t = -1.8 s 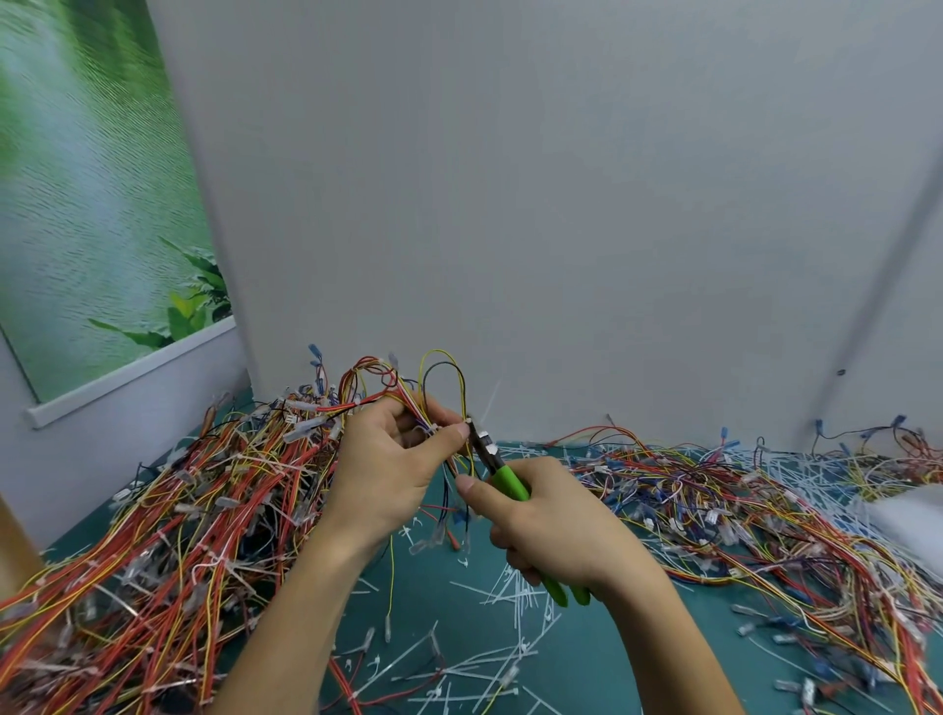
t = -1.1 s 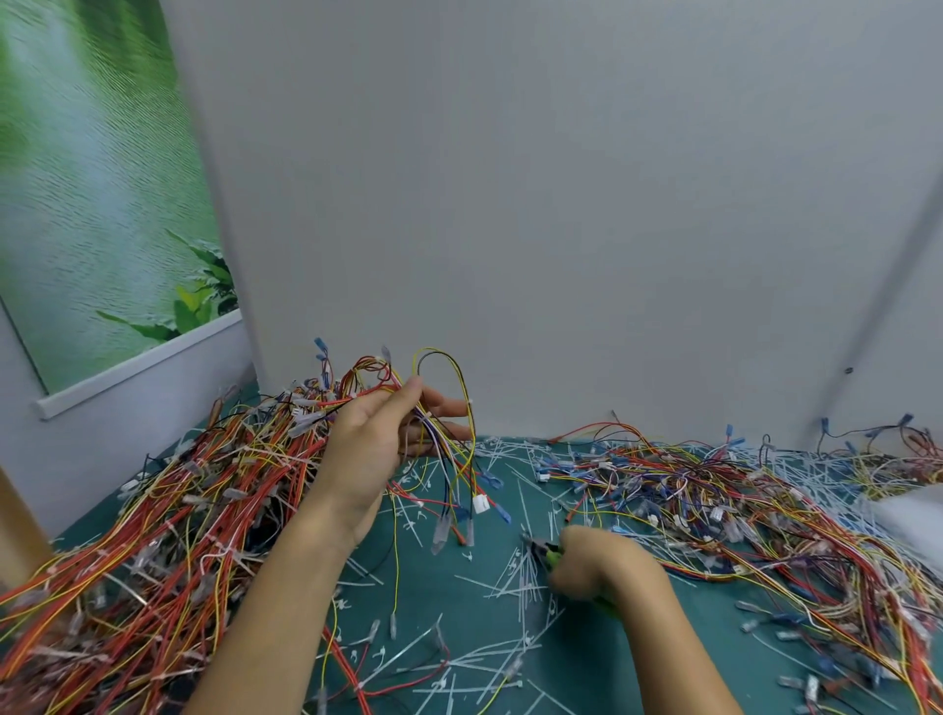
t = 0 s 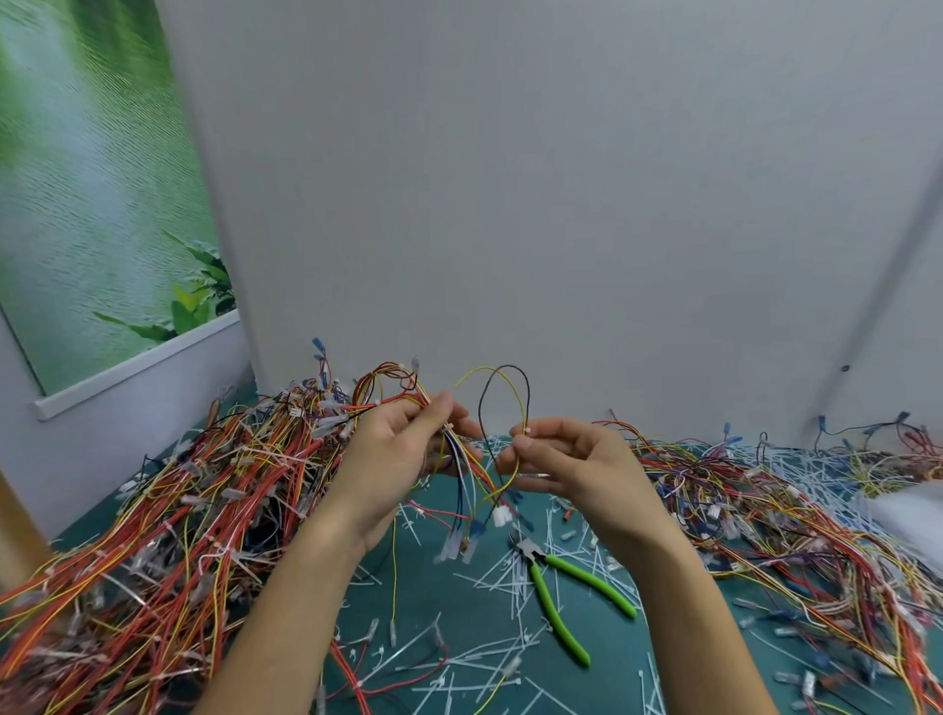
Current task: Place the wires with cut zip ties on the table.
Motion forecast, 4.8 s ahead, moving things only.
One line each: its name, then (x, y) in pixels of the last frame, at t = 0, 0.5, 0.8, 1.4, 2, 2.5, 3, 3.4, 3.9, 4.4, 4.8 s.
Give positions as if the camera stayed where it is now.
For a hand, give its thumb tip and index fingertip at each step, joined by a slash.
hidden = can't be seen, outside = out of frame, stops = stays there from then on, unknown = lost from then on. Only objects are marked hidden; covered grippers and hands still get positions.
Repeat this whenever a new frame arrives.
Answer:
multicolored wire bundle: (430, 407) (429, 404) (445, 402) (466, 402) (484, 394) (481, 396) (490, 395) (480, 401) (472, 394) (518, 389) (519, 393)
left hand: (447, 394)/(465, 417) (418, 402)/(456, 417) (453, 412)/(473, 417) (489, 416)/(496, 415) (459, 385)/(458, 388) (476, 395)/(483, 404) (499, 452)/(508, 415) (499, 405)/(511, 418) (508, 420)/(501, 431) (436, 384)/(440, 391) (464, 396)/(473, 378)
right hand: (518, 443)/(513, 441) (577, 411)/(563, 411) (556, 417)/(546, 415) (493, 441)/(496, 444) (516, 422)/(518, 430) (491, 435)/(492, 414) (510, 431)/(487, 410) (521, 430)/(499, 401) (521, 449)/(504, 416) (561, 409)/(536, 437) (558, 399)/(550, 455)

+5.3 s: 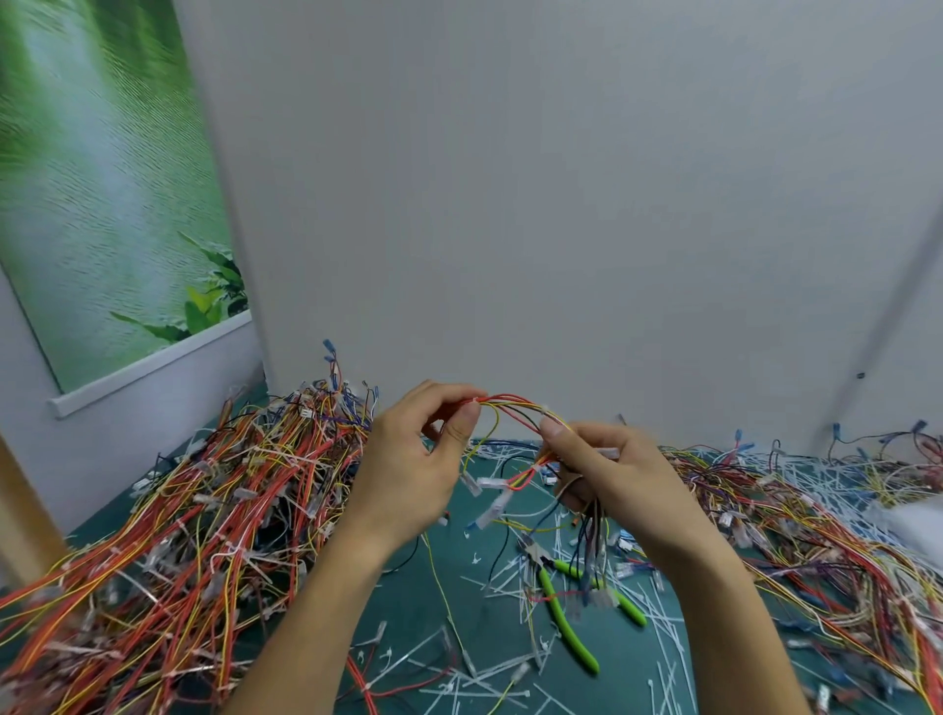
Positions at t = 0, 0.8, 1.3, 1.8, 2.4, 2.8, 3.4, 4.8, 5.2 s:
multicolored wire bundle: (526, 410) (564, 372) (566, 377) (613, 376) (602, 337) (531, 456) (567, 447) (563, 501) (539, 509)
left hand: (478, 403)/(488, 395) (461, 423)/(468, 383) (467, 412)/(481, 415) (471, 460)/(492, 464) (470, 420)/(479, 394) (402, 382)/(392, 343) (446, 414)/(458, 380) (464, 409)/(470, 398) (448, 410)/(458, 408)
right hand: (543, 417)/(536, 460) (619, 390)/(592, 400) (621, 388)/(594, 397) (662, 387)/(685, 424) (647, 373)/(616, 352) (612, 416)/(590, 378) (637, 392)/(629, 357) (587, 416)/(591, 399) (614, 440)/(566, 389)

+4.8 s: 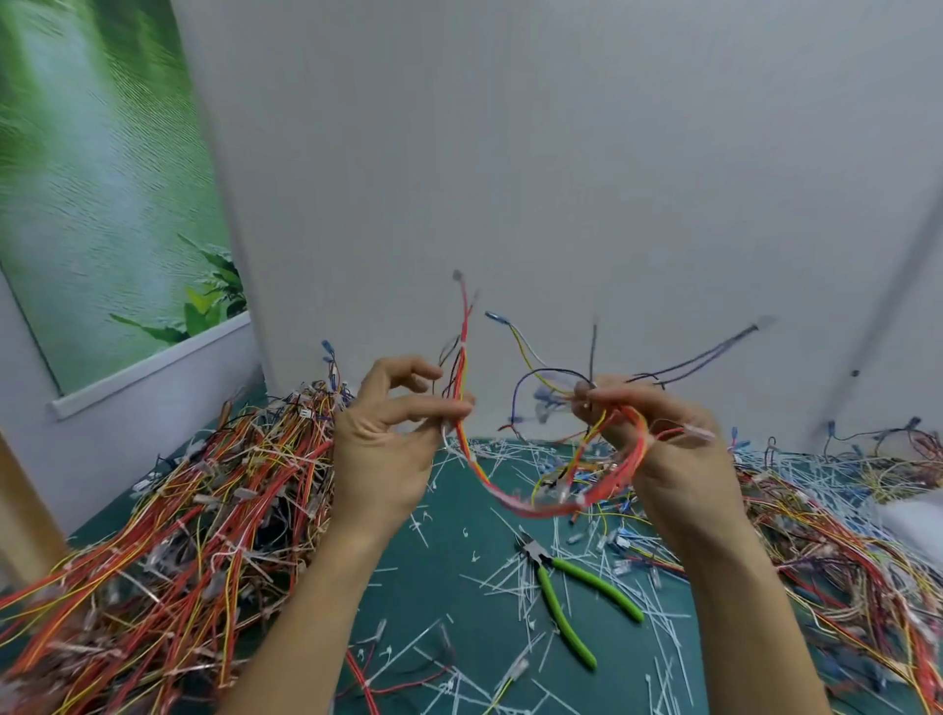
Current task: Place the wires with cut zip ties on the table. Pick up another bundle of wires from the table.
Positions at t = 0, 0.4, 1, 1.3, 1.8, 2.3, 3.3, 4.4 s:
green-handled cutting pliers: (564, 582) (564, 582) (564, 582) (564, 582) (564, 582) (564, 582) (558, 614) (586, 590)
multicolored wire bundle: (560, 498) (538, 507) (530, 459) (537, 431) (530, 370) (500, 301) (681, 563) (681, 563)
multicolored wire bundle: hidden hidden hidden hidden hidden hidden (333, 466) (321, 503)
left hand: (462, 408)/(467, 397) (446, 409)/(456, 407) (386, 388)/(397, 389) (378, 385)/(389, 384) (384, 384)/(388, 373) (444, 401)/(425, 386) (477, 523)/(461, 512) (358, 425)/(357, 418)
right hand: (583, 413)/(586, 397) (610, 437)/(562, 387) (639, 393)/(585, 388) (658, 406)/(643, 377) (628, 388)/(642, 359) (651, 279)/(627, 258) (520, 574)/(547, 557) (424, 494)/(428, 496)

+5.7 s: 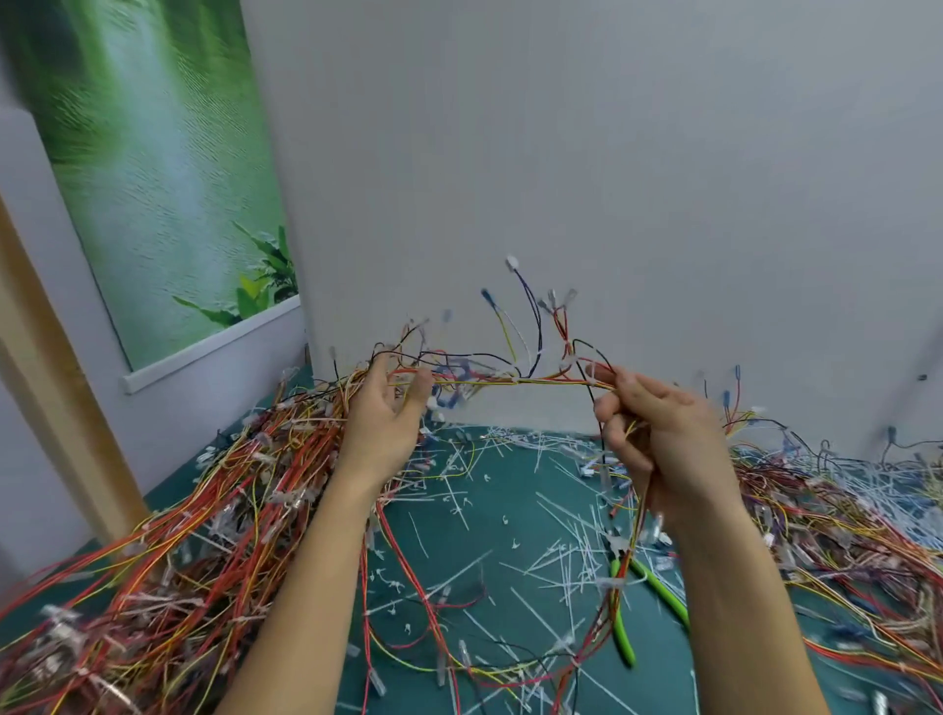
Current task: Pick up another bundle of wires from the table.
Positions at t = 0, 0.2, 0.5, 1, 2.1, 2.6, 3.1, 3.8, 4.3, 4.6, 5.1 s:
multicolored wire bundle: (604, 401) (578, 428) (591, 415) (664, 428) (664, 423) (668, 417) (653, 423) (592, 402) stops
left hand: (432, 370)/(399, 348) (423, 372)/(420, 372) (402, 351)/(395, 341) (433, 467)/(419, 490) (490, 471)/(482, 481) (373, 422)/(363, 442) (528, 452)/(515, 482) (454, 362)/(502, 347) (443, 364)/(476, 349) (473, 373)/(501, 355) (503, 399)/(507, 363)
right hand: (617, 378)/(588, 377) (569, 410)/(549, 421) (586, 404)/(572, 421) (698, 367)/(674, 365) (686, 361)/(666, 333) (701, 350)/(679, 330) (672, 360)/(656, 348) (659, 379)/(640, 356) (671, 359)/(648, 328) (685, 356)/(658, 340) (671, 345)/(667, 337)

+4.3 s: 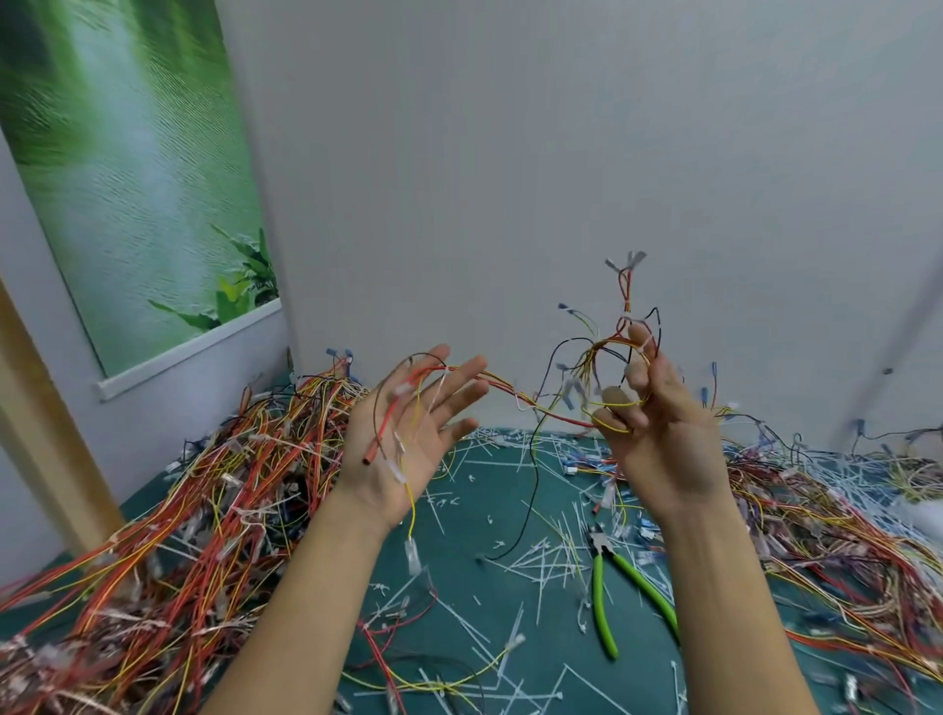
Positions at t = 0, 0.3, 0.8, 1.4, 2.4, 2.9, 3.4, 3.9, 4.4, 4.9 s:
multicolored wire bundle: (572, 401) (575, 404) (575, 404) (540, 417) (528, 428) (529, 427) (541, 428) (603, 414) (619, 431) (616, 431)
left hand: (424, 365)/(457, 350) (453, 374)/(481, 356) (483, 399)/(487, 363) (502, 415)/(520, 377) (501, 404)/(521, 418) (502, 401)/(515, 418) (524, 407)/(522, 439) (465, 424)/(505, 457) (514, 506)/(514, 493) (525, 457)/(541, 476)
right hand: (647, 357)/(625, 327) (660, 354)/(633, 339) (646, 343)/(643, 336) (525, 409)/(542, 360) (517, 418)/(522, 378) (521, 419)/(526, 374) (529, 414)/(537, 370) (650, 373)/(640, 378) (679, 385)/(674, 385) (673, 385)/(674, 389)

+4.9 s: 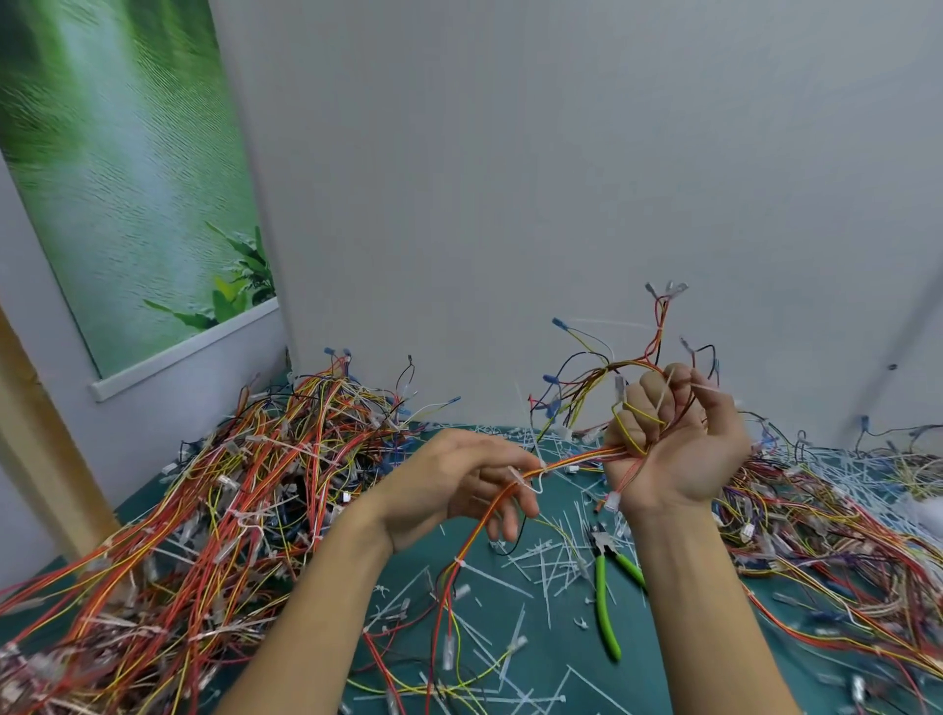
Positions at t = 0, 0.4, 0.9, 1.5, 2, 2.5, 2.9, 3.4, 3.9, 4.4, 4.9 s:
multicolored wire bundle: (619, 431) (609, 428) (607, 426) (621, 413) (616, 408) (611, 402) (584, 407) (587, 378) (606, 396) (602, 398) (595, 404)
left hand: (526, 458)/(542, 477) (542, 469)/(531, 477) (540, 475)/(533, 497) (450, 381)/(486, 408) (481, 390)/(497, 392) (438, 366)/(482, 356) (470, 377)/(505, 369) (560, 453)/(593, 416) (444, 374)/(457, 431) (525, 454)/(529, 440) (512, 461)/(536, 466)
right hand: (676, 383)/(678, 387) (668, 377)/(669, 386) (665, 376)/(661, 393) (654, 368)/(662, 403) unknown

